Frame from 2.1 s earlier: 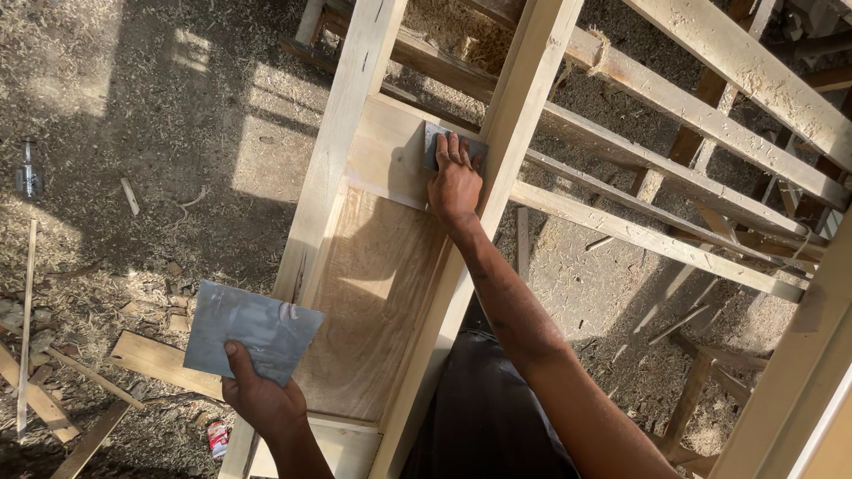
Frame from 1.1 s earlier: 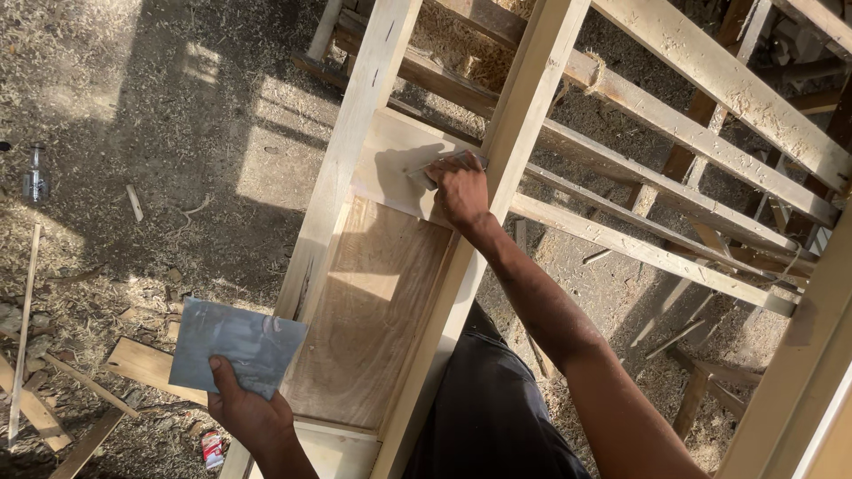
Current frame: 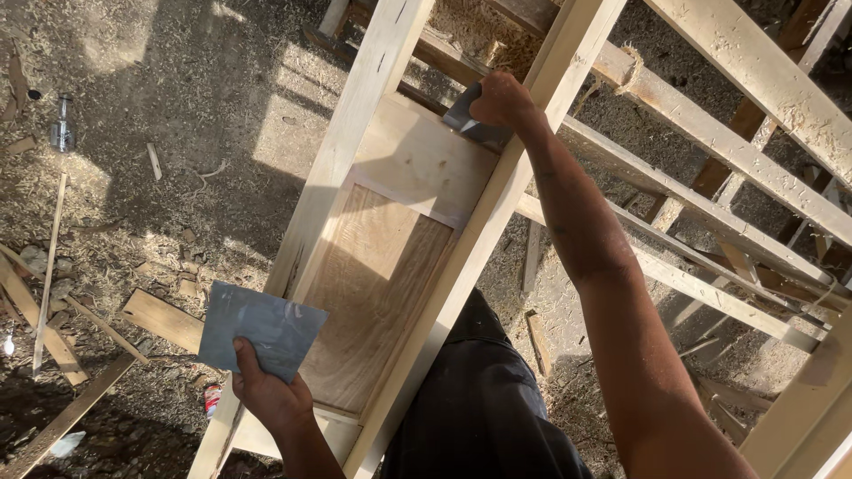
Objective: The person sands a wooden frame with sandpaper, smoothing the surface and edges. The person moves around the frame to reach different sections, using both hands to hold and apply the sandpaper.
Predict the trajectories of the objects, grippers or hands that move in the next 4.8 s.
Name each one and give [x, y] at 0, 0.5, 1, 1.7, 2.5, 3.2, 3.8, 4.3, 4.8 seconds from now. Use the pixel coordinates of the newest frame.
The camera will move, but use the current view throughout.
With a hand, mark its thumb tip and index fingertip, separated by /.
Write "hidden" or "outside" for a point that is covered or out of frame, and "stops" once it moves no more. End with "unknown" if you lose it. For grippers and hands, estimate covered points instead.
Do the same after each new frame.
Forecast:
large metal scraper plate: [260, 331] [285, 288] [261, 293] [228, 307] [259, 303] [170, 323] [229, 331] [236, 328] [226, 338]
small metal scraper plate: [471, 114] [458, 152] [404, 331] [422, 291] [361, 339] [398, 282] [459, 153] stops
left hand: [234, 343]/[245, 327] [259, 309]/[266, 286] [248, 336]/[256, 287] [226, 342]/[257, 333] [264, 335]/[305, 340] [173, 379]/[196, 337] [200, 351]/[214, 328] [207, 346]/[222, 327] [201, 355]/[214, 338]
right hand: [485, 104]/[484, 100] [476, 153]/[457, 141] [425, 364]/[415, 346] [408, 305]/[406, 298] [357, 376]/[338, 378] [412, 276]/[391, 273] [457, 182]/[457, 144] [458, 178]/[463, 143] [460, 174]/[478, 142]

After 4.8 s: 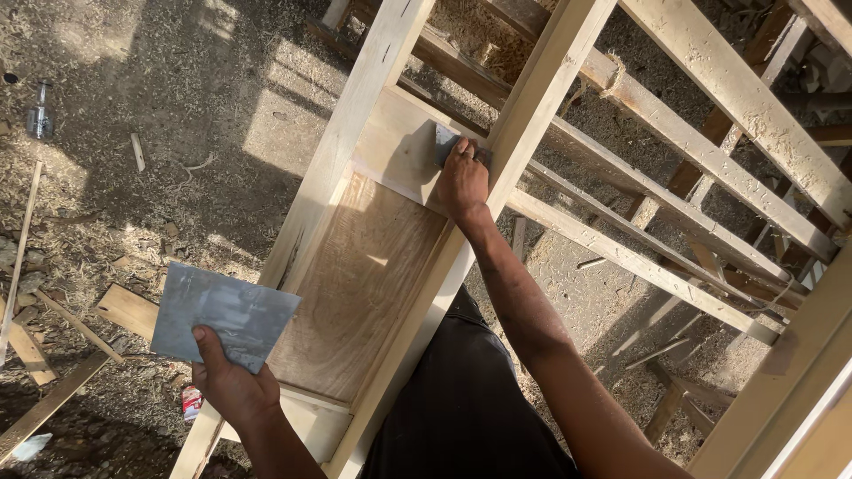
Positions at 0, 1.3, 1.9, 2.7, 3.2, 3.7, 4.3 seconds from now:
large metal scraper plate: [221, 317] [228, 313] [221, 334] [230, 344] [292, 375] [349, 397] [336, 394]
small metal scraper plate: [455, 146] [433, 190] [426, 203] [378, 292] [423, 334] [448, 349] [441, 286]
left hand: [196, 332]/[208, 317] [200, 329]/[216, 311] [194, 350]/[207, 329] [212, 376]/[221, 341] [298, 412]/[293, 377] [361, 427]/[356, 387] [346, 422]/[349, 387]
right hand: [451, 167]/[469, 137] [429, 212]/[447, 181] [430, 221]/[439, 197] [378, 308]/[379, 299] [408, 336]/[422, 323] [442, 365]/[442, 346] [450, 277]/[431, 288]

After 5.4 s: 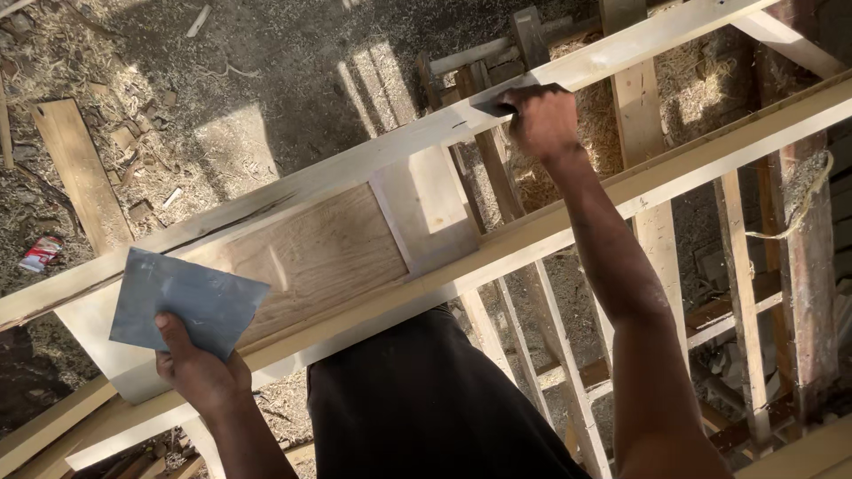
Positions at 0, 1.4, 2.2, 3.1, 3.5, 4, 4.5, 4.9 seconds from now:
large metal scraper plate: [185, 303] [268, 287] [316, 280] [259, 231] [260, 255] [286, 250] stops
small metal scraper plate: [503, 104] [488, 139] [421, 233] [435, 225] [462, 117] [473, 145] [467, 135] [450, 168]
left hand: [158, 319]/[177, 307] [247, 304]/[253, 284] [301, 316]/[319, 290] [248, 262]/[278, 261] [241, 277]/[251, 255] [266, 267]/[282, 251] [272, 273]/[284, 256] [269, 274]/[280, 254]
right hand: [518, 110]/[517, 106] [515, 153]/[495, 141] [421, 241]/[418, 240] [457, 217]/[431, 216] [481, 121]/[457, 113] [473, 152]/[461, 143] [462, 138]/[450, 127] [471, 166]/[453, 162]

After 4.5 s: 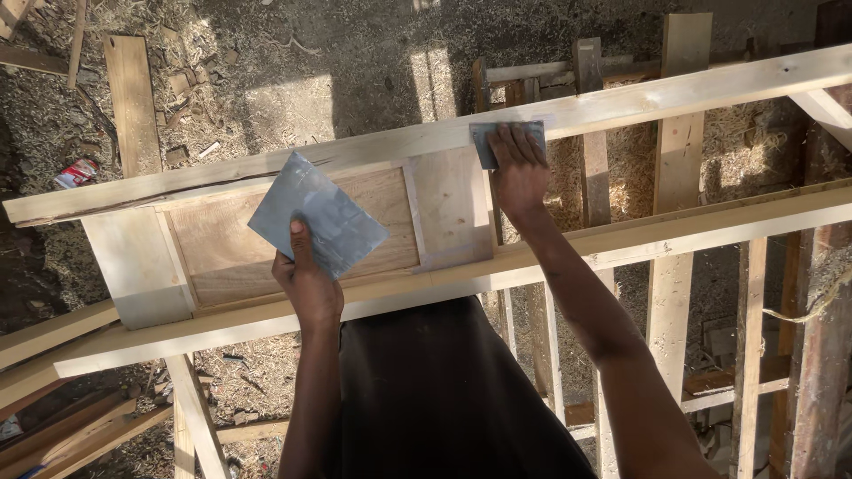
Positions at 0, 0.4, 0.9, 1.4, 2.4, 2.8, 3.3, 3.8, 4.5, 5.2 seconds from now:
large metal scraper plate: [315, 216] [312, 216] [354, 211] [348, 211] [247, 162] [274, 199] [277, 223] [283, 206] [277, 247] [288, 223]
small metal scraper plate: [506, 144] [482, 173] [442, 226] [398, 194] [416, 252] [407, 265] [409, 202] [410, 255] [522, 123] [448, 196]
left hand: [294, 228]/[308, 217] [291, 228]/[305, 213] [324, 225]/[352, 216] [316, 222]/[352, 207] [193, 215]/[233, 166] [219, 272]/[275, 216] [212, 283]/[238, 217] [244, 254]/[262, 221] [233, 276]/[251, 248] [244, 243]/[262, 213]
right hand: [500, 145]/[491, 132] [503, 174]/[486, 167] [449, 227]/[437, 226] [371, 205]/[362, 193] [405, 282]/[412, 264] [399, 310]/[414, 294] [392, 213]/[396, 212] [435, 254]/[401, 258] [534, 137]/[521, 119] [461, 207]/[445, 189]

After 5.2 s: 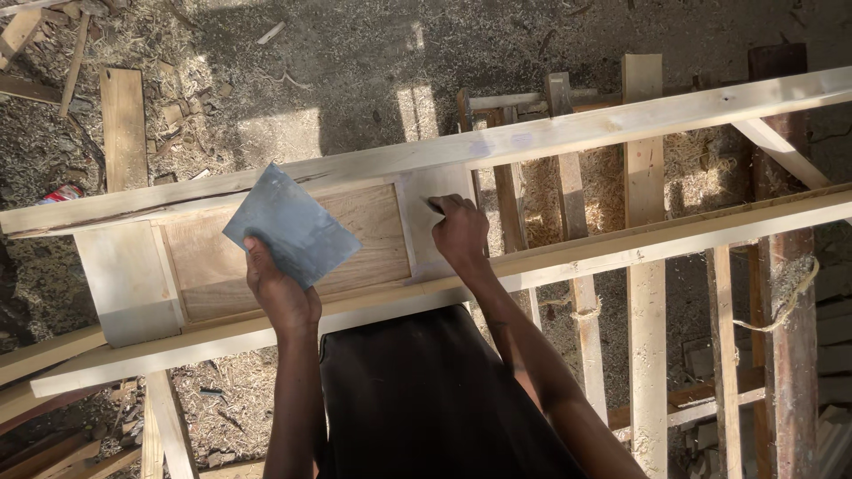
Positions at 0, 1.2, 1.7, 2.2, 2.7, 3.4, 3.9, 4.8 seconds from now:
large metal scraper plate: [289, 226] [452, 350] [554, 454] [567, 473] outside [617, 398] [591, 340] [609, 413]
small metal scraper plate: [438, 206] [488, 436] outside outside outside outside outside outside
left hand: [247, 242]/[263, 217] [430, 354]/[441, 352] [525, 474]/[557, 446] outside/[562, 468] outside [569, 434]/[596, 424] [582, 319]/[602, 318] [597, 424]/[583, 453]
right hand: [451, 217]/[435, 200] [480, 442]/[486, 432] outside outside outside outside outside outside

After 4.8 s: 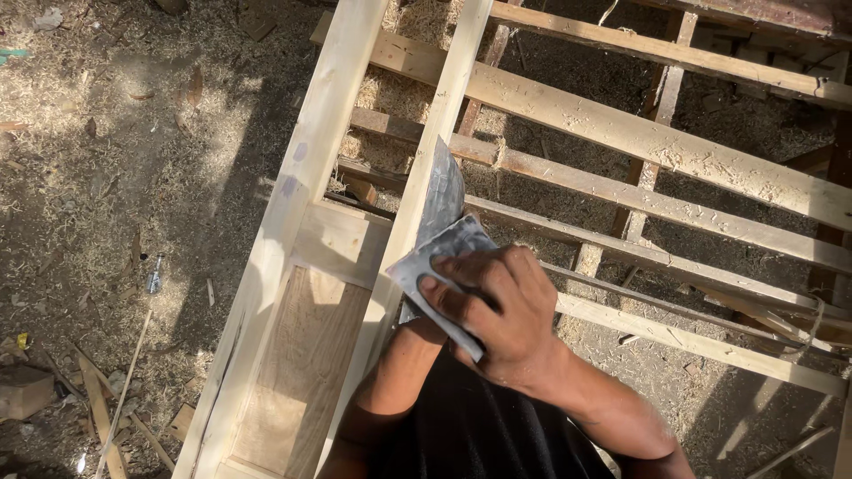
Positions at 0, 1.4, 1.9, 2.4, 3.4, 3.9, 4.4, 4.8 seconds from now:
large metal scraper plate: [441, 200] [468, 227] [496, 244] [488, 255] [468, 254] [446, 216] [456, 236] [485, 244]
small metal scraper plate: [446, 281] [582, 146] [568, 143] [560, 165] [525, 241] [534, 273] [593, 231] [614, 192]
left hand: [452, 213]/[466, 237] [450, 228]/[456, 209] [473, 247]/[481, 227] [466, 258]/[472, 239] [454, 247]/[459, 228] [425, 207]/[427, 192] [438, 218]/[439, 207] [468, 229]/[473, 218]
right hand: [418, 322]/[421, 297] [591, 131]/[609, 108] [572, 112]/[603, 89] [548, 136]/[618, 95] [515, 214]/[579, 164] [523, 245]/[543, 222] [598, 270]/[600, 264] [632, 237]/[649, 206]

